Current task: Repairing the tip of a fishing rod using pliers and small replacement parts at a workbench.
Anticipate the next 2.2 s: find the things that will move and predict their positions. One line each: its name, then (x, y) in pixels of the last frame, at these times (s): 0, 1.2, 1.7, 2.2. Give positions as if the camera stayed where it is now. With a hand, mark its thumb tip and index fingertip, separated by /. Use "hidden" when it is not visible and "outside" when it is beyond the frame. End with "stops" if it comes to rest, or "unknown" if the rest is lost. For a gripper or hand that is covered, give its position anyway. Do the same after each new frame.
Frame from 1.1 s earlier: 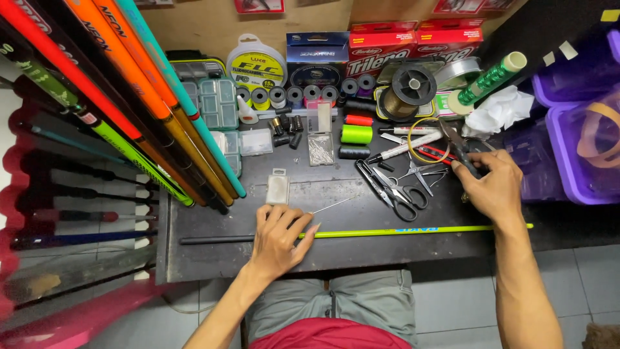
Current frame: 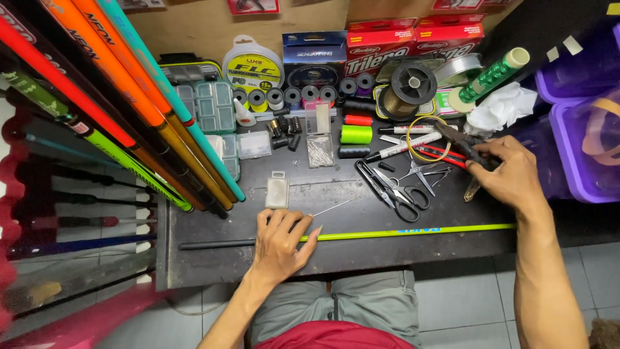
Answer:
left hand: (318, 227)/(311, 220) (327, 240)/(319, 232) (309, 224)/(301, 233) (297, 221)/(278, 248)
right hand: (473, 164)/(475, 147) (457, 202)/(453, 202) (445, 207)/(441, 207) (416, 197)/(410, 195)

